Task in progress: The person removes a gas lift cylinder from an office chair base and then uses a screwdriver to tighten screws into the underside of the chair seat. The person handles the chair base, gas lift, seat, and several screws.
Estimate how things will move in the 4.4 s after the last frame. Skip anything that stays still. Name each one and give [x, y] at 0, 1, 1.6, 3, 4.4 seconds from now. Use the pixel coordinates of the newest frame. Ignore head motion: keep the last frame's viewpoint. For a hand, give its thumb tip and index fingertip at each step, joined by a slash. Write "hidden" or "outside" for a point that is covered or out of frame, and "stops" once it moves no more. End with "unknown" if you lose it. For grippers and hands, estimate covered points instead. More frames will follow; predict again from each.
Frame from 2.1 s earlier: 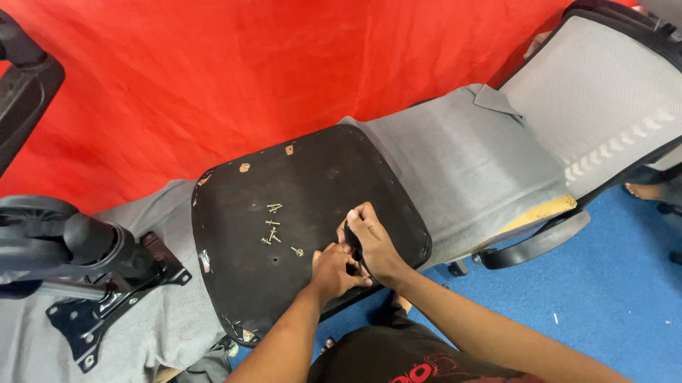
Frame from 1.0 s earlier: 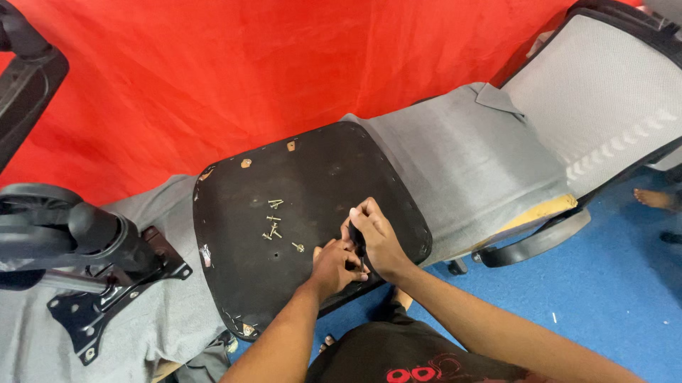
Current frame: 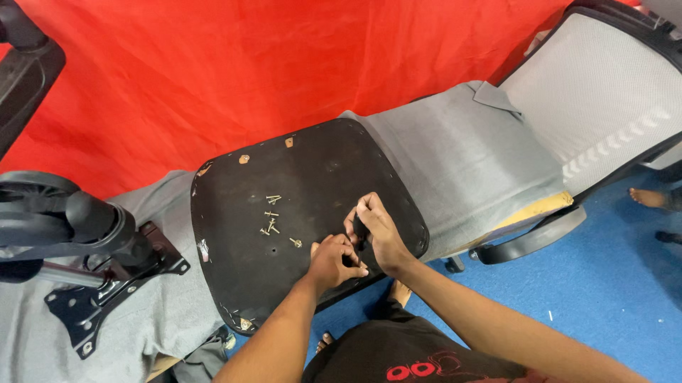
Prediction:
right hand: [362, 203]/[359, 214] [358, 205]/[353, 218] [364, 196]/[347, 221] [355, 202]/[343, 223] [354, 204]/[342, 223]

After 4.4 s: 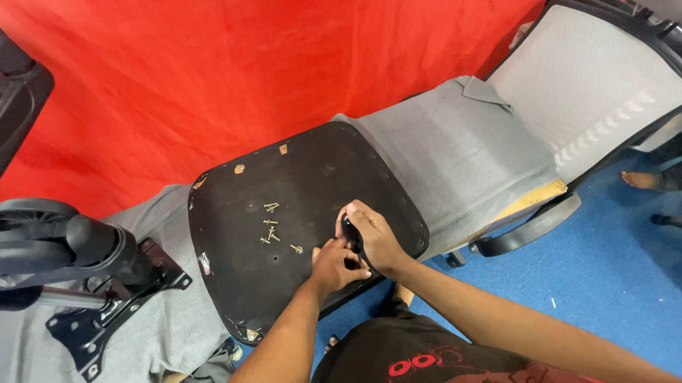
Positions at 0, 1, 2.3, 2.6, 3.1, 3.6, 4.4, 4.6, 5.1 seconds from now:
right hand: [354, 206]/[343, 227] [361, 205]/[357, 216] [365, 202]/[345, 226] [353, 210]/[346, 225] [353, 209]/[345, 228] [350, 213]/[345, 230] [357, 213]/[351, 226] [359, 212]/[351, 227] [348, 219]/[348, 226]

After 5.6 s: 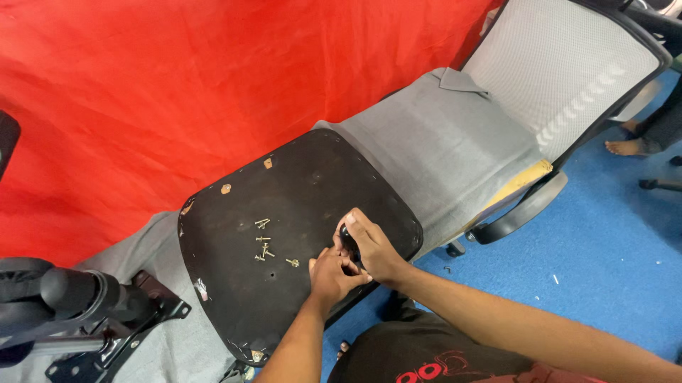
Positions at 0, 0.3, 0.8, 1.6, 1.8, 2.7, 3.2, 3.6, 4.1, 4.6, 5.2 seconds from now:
left hand: [368, 282]/[355, 279] [368, 280]/[354, 279] [369, 282]/[356, 278] [366, 280]/[355, 272] [365, 280]/[358, 267] [358, 281]/[359, 269] [360, 279]/[361, 270] [361, 279]/[362, 269] [362, 278]/[360, 271] [356, 274]/[360, 265] [357, 279]/[361, 264]
right hand: [350, 216]/[341, 235] [347, 219]/[348, 226] [351, 211]/[340, 230] [343, 224]/[342, 235] [340, 228]/[341, 237] [365, 205]/[349, 225] [355, 214]/[350, 227] [354, 213]/[350, 225] [350, 213]/[345, 230] [344, 218]/[340, 233] [351, 209]/[338, 236]

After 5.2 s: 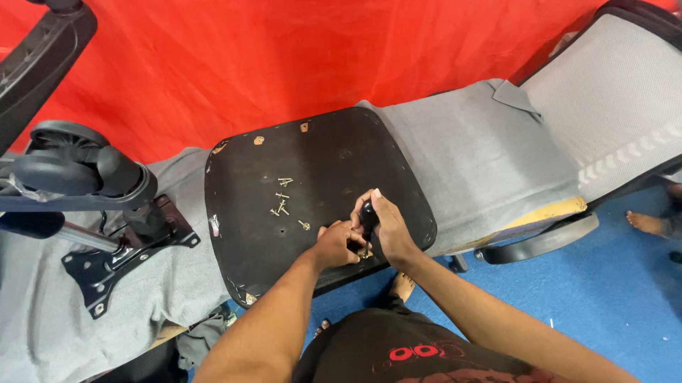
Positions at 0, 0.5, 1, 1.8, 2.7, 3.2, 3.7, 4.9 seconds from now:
right hand: [378, 189]/[358, 211] [369, 195]/[359, 211] [385, 190]/[362, 213] [377, 192]/[368, 206] [401, 186]/[373, 200] [385, 191]/[372, 205] [386, 195]/[364, 211] [387, 190]/[374, 203]

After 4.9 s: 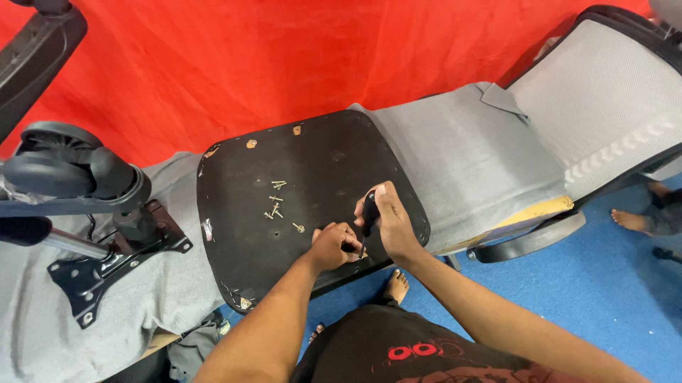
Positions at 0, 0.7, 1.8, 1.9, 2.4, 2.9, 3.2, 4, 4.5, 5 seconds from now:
black-handled screwdriver: [370, 215] [358, 226] [359, 226] [357, 226] [360, 220] [361, 227] [371, 222] [372, 225] [369, 223] [362, 225]
left hand: [357, 260]/[362, 252] [357, 265]/[360, 256] [363, 264]/[359, 256] [362, 264]/[358, 254] [366, 267]/[358, 256] [363, 274]/[359, 244] [358, 269]/[350, 246] [369, 274]/[352, 250] [353, 266]/[346, 255] [349, 256]/[345, 236]
right hand: [383, 188]/[369, 201] [361, 201]/[355, 209] [364, 202]/[357, 209] [360, 202]/[354, 210] [363, 195]/[357, 208] [356, 206]/[351, 222] [368, 205]/[356, 225] [369, 203]/[363, 224] [357, 220]/[358, 230] [354, 222]/[354, 224]

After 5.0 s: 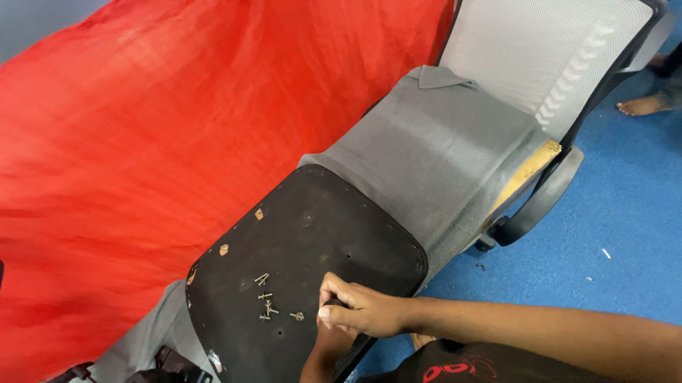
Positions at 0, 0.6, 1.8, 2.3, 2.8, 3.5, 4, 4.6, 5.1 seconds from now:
left hand: [360, 309]/[347, 291] [371, 315]/[356, 294] [373, 319]/[354, 290] [375, 322]/[353, 293] [378, 319]/[356, 297] stops
right hand: [323, 312]/[329, 308] [324, 293]/[324, 311] [319, 297]/[328, 305] [323, 297]/[330, 303] [323, 293]/[331, 314] [320, 293]/[327, 308] [317, 295]/[325, 300] [321, 285]/[324, 288] [325, 287]/[316, 300]

